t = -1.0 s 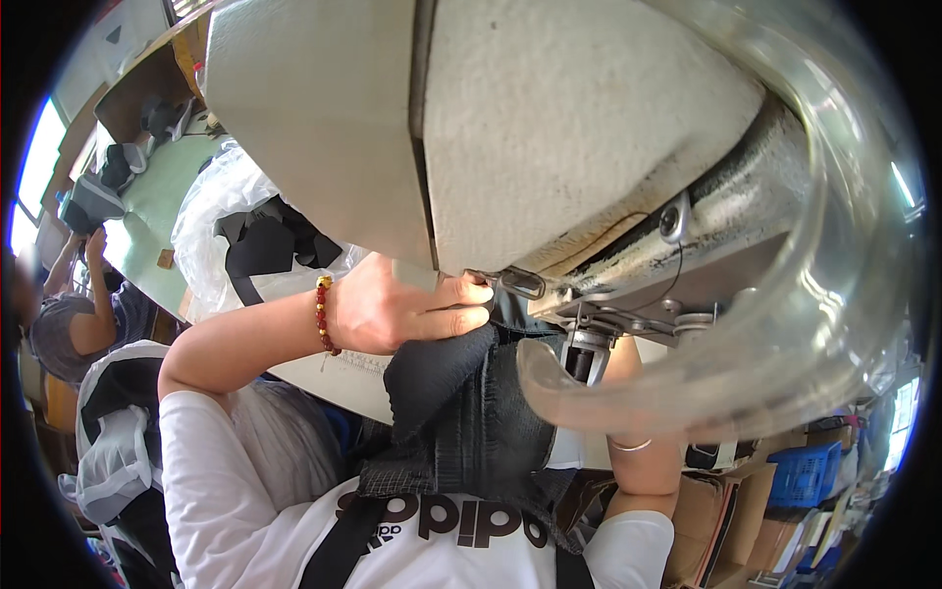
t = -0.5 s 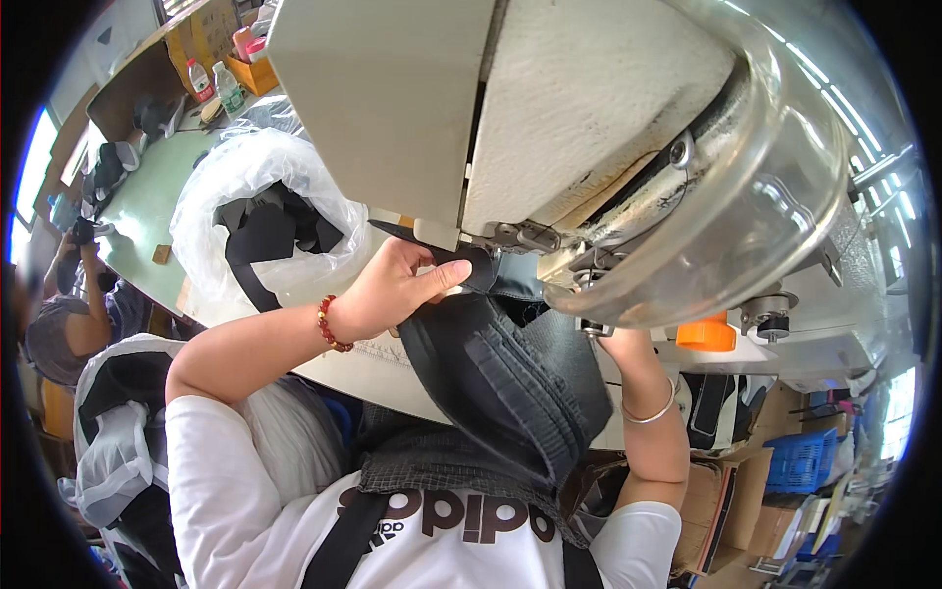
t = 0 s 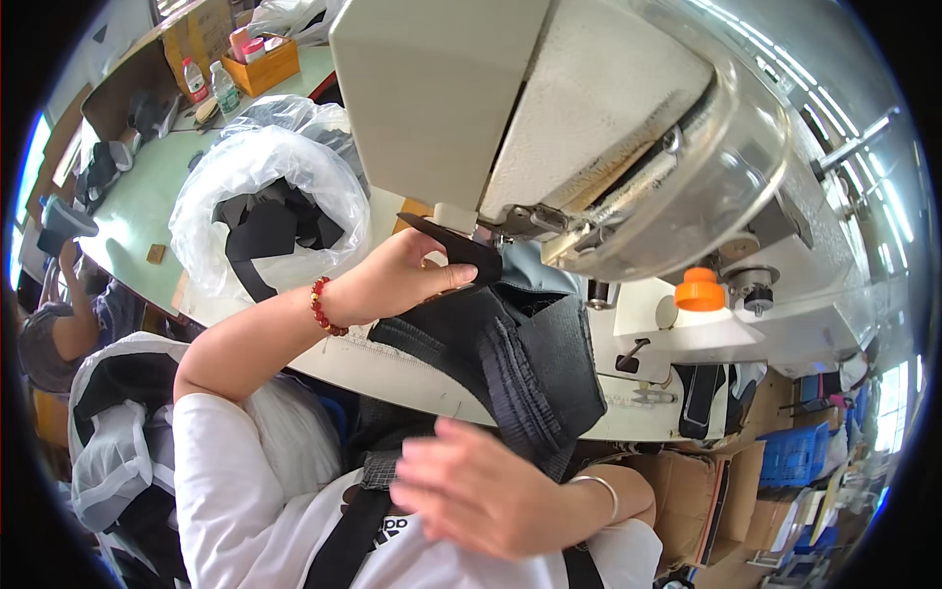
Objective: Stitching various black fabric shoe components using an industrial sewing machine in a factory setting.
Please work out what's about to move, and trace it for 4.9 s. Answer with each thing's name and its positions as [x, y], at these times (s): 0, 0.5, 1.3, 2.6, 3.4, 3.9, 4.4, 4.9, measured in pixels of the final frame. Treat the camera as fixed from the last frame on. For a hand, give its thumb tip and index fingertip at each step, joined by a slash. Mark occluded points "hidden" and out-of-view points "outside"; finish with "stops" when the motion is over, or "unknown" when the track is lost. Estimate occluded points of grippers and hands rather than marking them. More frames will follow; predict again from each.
black fabric shoe upper: [508, 333] [505, 321] [484, 318] [476, 324] [478, 312] [471, 320] [477, 312] [477, 321]
left hand: [469, 275]/[476, 252] [478, 296]/[472, 284] [462, 292]/[456, 284] [466, 297]/[468, 291] [464, 282]/[474, 273] [457, 301]/[473, 271] [447, 268]/[452, 262] [446, 266]/[451, 265]
right hand: [439, 518]/[422, 485] [497, 348]/[517, 299] [488, 338]/[508, 287] [500, 329]/[507, 318] [514, 317]/[520, 282] [514, 334]/[504, 284] [524, 309]/[515, 273] [534, 317]/[515, 275]

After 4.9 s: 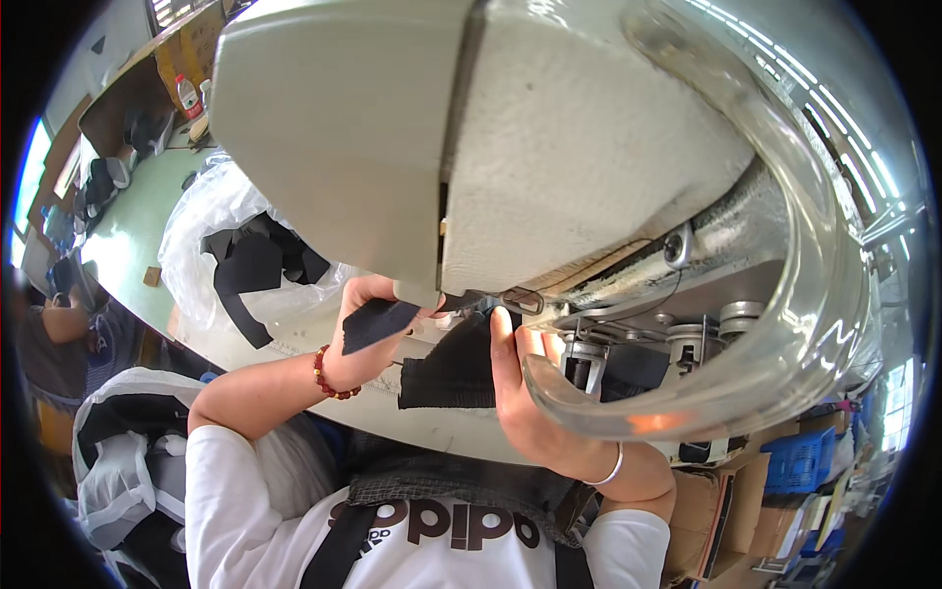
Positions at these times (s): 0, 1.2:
left hand: [438, 306]/[442, 306] [434, 347]/[473, 336]
right hand: [529, 360]/[510, 318] [529, 359]/[522, 335]

